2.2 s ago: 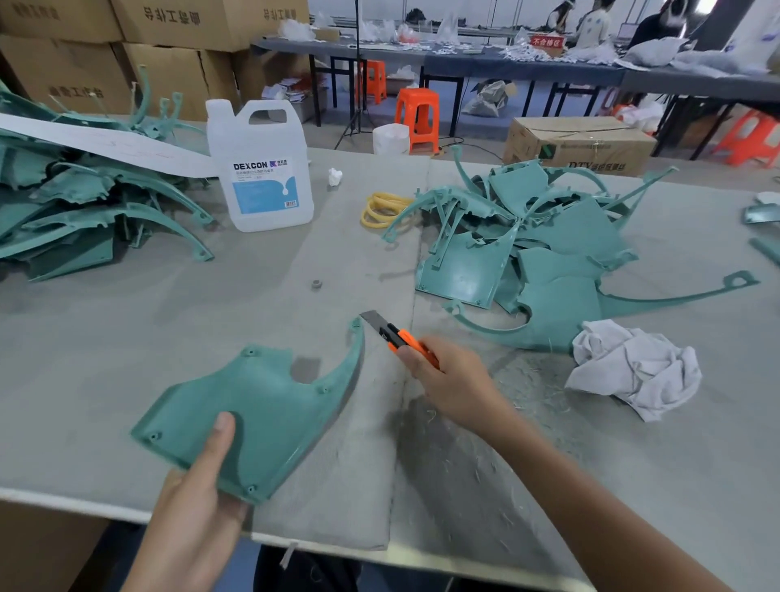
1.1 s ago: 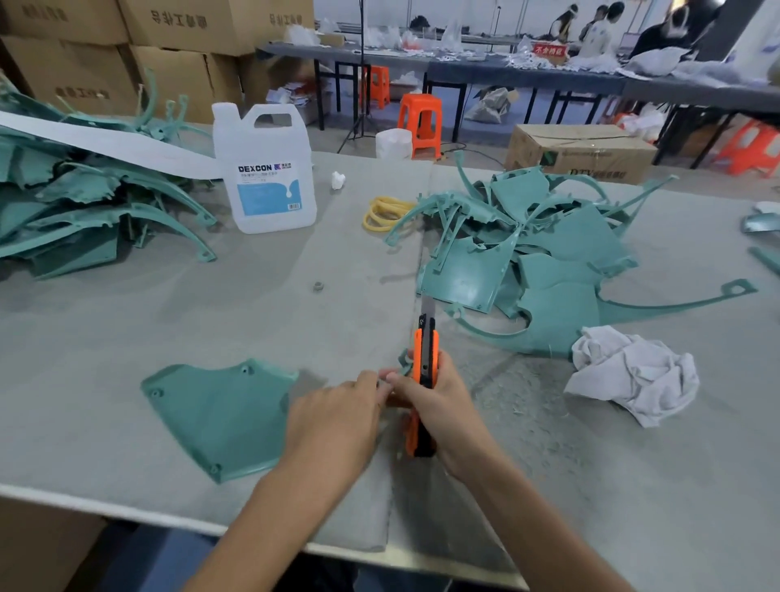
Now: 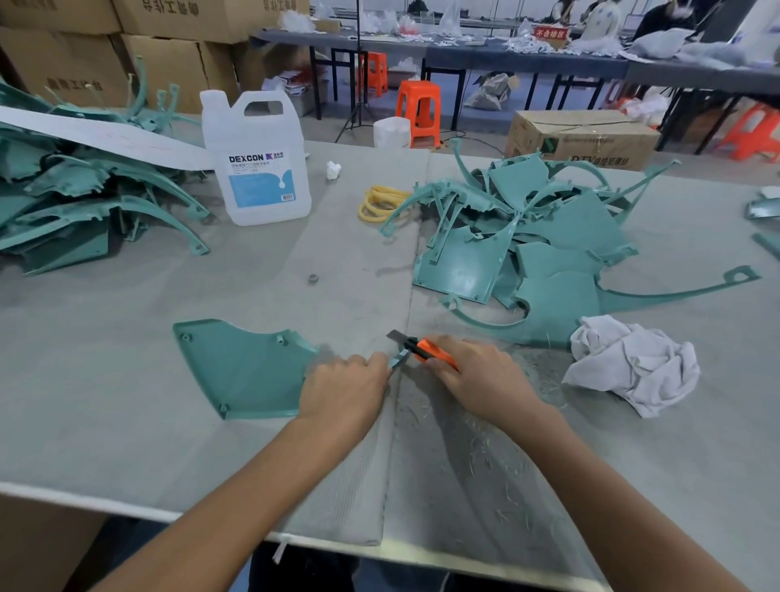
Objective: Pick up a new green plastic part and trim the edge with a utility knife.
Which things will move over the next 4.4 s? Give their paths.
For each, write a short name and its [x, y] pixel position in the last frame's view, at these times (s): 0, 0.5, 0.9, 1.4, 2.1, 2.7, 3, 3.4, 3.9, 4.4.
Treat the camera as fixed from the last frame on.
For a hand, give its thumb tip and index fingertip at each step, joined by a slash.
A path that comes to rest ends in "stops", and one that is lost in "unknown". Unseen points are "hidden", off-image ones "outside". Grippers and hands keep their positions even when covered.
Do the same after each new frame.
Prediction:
orange and black utility knife: [430, 350] [435, 346] [437, 346] [445, 345] [438, 366] [426, 358] [434, 302] [435, 368] [442, 356] [387, 368]
green plastic part with curved arm: [253, 372] [251, 374] [253, 374] [254, 374] [251, 374] [252, 373] [250, 372] [245, 405] [291, 409] [290, 376]
left hand: [381, 367]/[373, 366] [379, 369]/[373, 368] [374, 370]/[373, 367] [375, 369]/[373, 368] [376, 370]/[375, 366] [382, 369]/[375, 367] [376, 368]/[374, 367] [403, 391]/[377, 391] [306, 465]/[298, 366] [308, 373]/[304, 353]
right hand: [428, 355]/[424, 337] [434, 346]/[431, 332] [436, 349]/[435, 336] [444, 349]/[447, 341] [431, 369]/[428, 342] [425, 355]/[423, 345] [440, 303]/[436, 289] [405, 364]/[406, 369] [410, 352]/[415, 355] [385, 373]/[377, 350]

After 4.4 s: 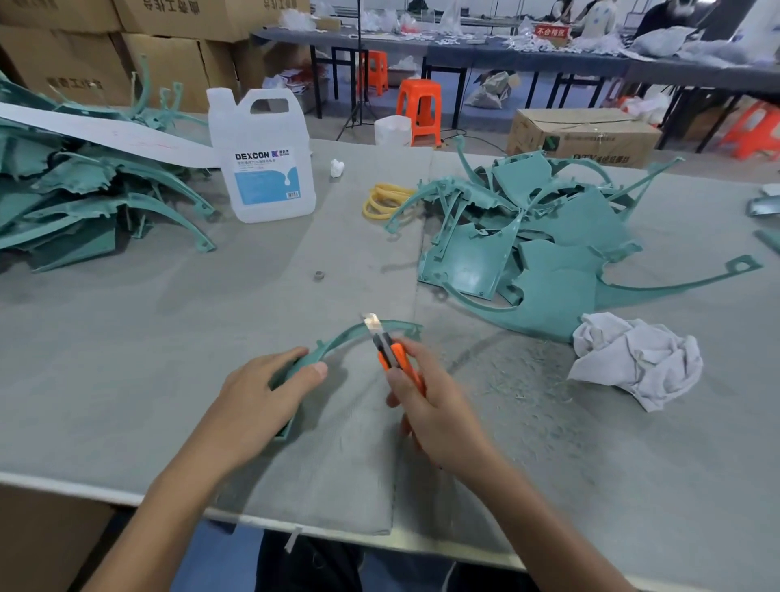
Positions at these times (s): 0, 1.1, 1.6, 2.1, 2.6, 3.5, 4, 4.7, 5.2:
orange and black utility knife: [396, 361] [432, 336] [378, 359] [459, 323] [389, 341] [385, 368] [394, 385] [434, 333] [382, 382]
green plastic part with curved arm: [300, 370] [306, 379] [304, 384] [310, 384] [303, 373] [332, 365] [334, 366] [346, 362] [334, 364]
left hand: [318, 366]/[312, 347] [300, 403]/[315, 350] [296, 406]/[313, 354] [296, 412]/[314, 357] [302, 385]/[305, 345] [324, 380]/[323, 338] [324, 383]/[327, 340] [326, 390]/[329, 343] [327, 376]/[335, 341]
right hand: [393, 367]/[385, 344] [423, 333]/[418, 334] [365, 362]/[354, 342] [470, 328]/[466, 340] [379, 342]/[378, 342] [380, 377]/[374, 337] [391, 394]/[380, 351] [426, 343]/[419, 311] [376, 395]/[366, 353]

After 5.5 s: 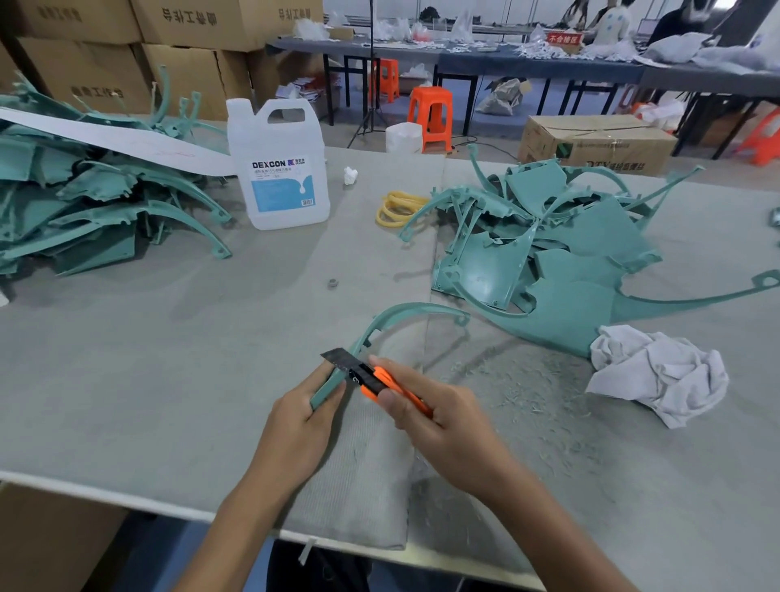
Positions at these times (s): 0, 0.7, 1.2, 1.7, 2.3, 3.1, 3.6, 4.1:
orange and black utility knife: [385, 383] [456, 324] [416, 368] [450, 324] [463, 320] [479, 384] [528, 387] hidden
green plastic part with curved arm: [340, 373] [355, 368] [358, 374] [356, 371] [356, 367] [355, 367] [291, 351] hidden
left hand: [338, 377]/[353, 360] [346, 389]/[348, 353] [343, 400]/[346, 352] [342, 399]/[342, 353] [344, 392]/[344, 351] [348, 388]/[348, 349] [286, 364]/[283, 358] unknown
right hand: [383, 394]/[371, 354] [452, 326]/[449, 320] [413, 367]/[401, 358] [450, 330]/[440, 313] [461, 323]/[460, 326] [468, 359]/[456, 350] [511, 400]/[518, 381] unknown

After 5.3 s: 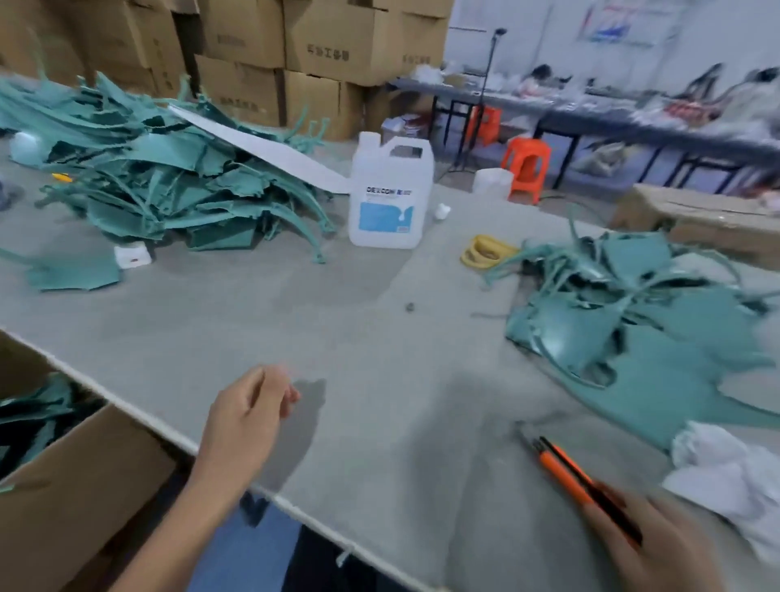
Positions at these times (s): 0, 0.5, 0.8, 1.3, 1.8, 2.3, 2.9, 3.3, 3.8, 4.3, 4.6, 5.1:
orange and black utility knife: hidden [613, 494] [612, 498] [656, 480] [626, 414] [592, 413] [555, 471] [532, 464] [577, 344] [523, 422] [534, 337] [526, 353]
green plastic part with curved arm: [664, 393] [665, 396] [642, 390] [551, 365] [553, 415] [560, 362] [542, 360] [521, 362] [520, 366] [511, 363] [501, 358] [505, 364]

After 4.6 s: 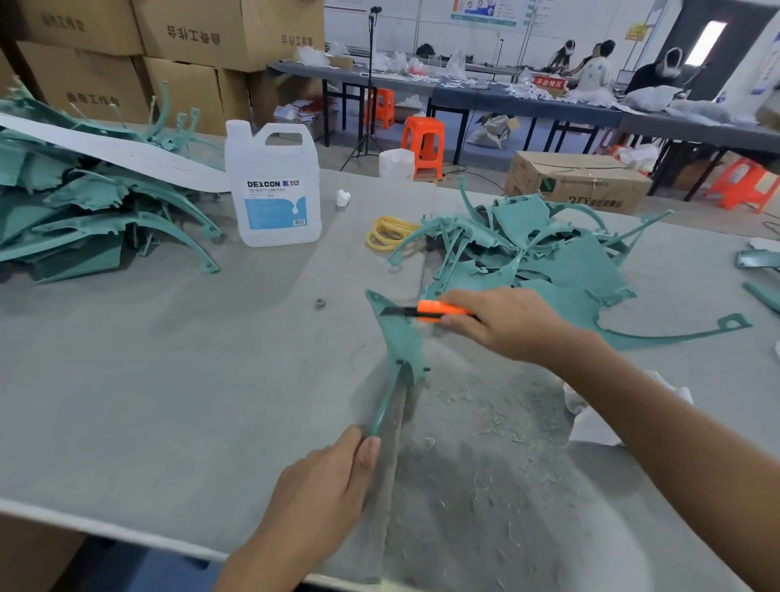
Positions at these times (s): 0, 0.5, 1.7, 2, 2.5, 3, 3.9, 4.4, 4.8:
orange and black utility knife: [439, 311] [431, 329] [426, 284] [433, 329] [431, 371] [417, 382] [474, 290] [457, 351] [448, 386]
green plastic part with curved arm: [402, 341] [408, 346] [405, 343] [402, 342] [405, 340] [401, 342] [484, 408] [434, 425] [412, 437]
left hand: [370, 446]/[360, 467] [372, 447]/[358, 463] [373, 447]/[360, 460] [361, 437]/[355, 460] [363, 441]/[360, 462] [361, 437]/[363, 461] [370, 469]/[348, 475] [306, 344]/[287, 319] [426, 370]/[419, 365]
right hand: [446, 312]/[446, 307] [438, 331]/[439, 326] [430, 285]/[434, 282] [439, 334]/[441, 330] [435, 379]/[440, 376] [425, 390]/[430, 386] [447, 307]/[473, 300] [457, 400]/[473, 369] [415, 419]/[438, 404]

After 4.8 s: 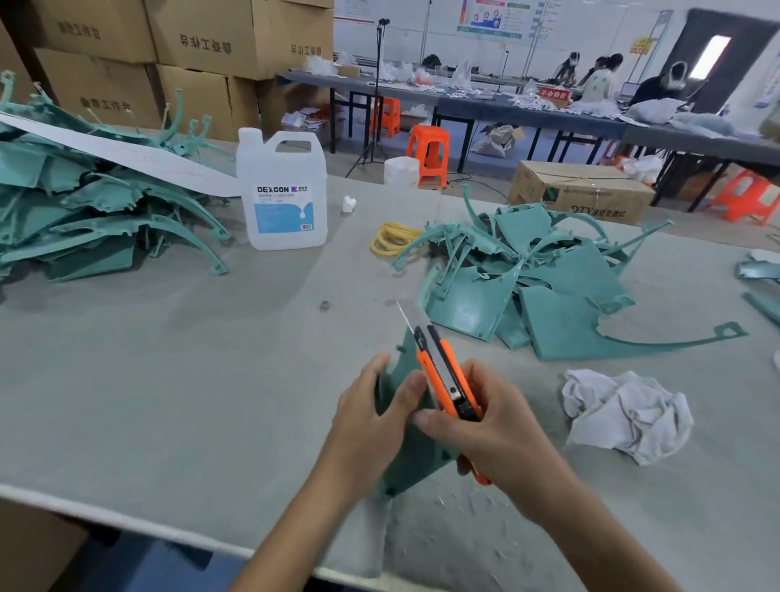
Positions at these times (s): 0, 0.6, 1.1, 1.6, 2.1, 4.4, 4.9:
orange and black utility knife: [447, 385] [475, 364] [450, 365] [463, 345] [476, 344] [478, 346] [504, 338]
green plastic part with curved arm: [412, 433] [395, 465] [395, 485] [380, 498] [383, 508] [324, 504] [371, 479]
left hand: [427, 368]/[420, 365] [405, 410]/[414, 414] [418, 405]/[405, 417] [416, 443]/[386, 429] [419, 478]/[383, 452] unknown
right hand: [415, 416]/[438, 402] [480, 368]/[470, 377] [454, 372]/[465, 381] [464, 353]/[478, 373] [474, 353]/[488, 372] [444, 352]/[452, 338] [472, 346]/[485, 338]

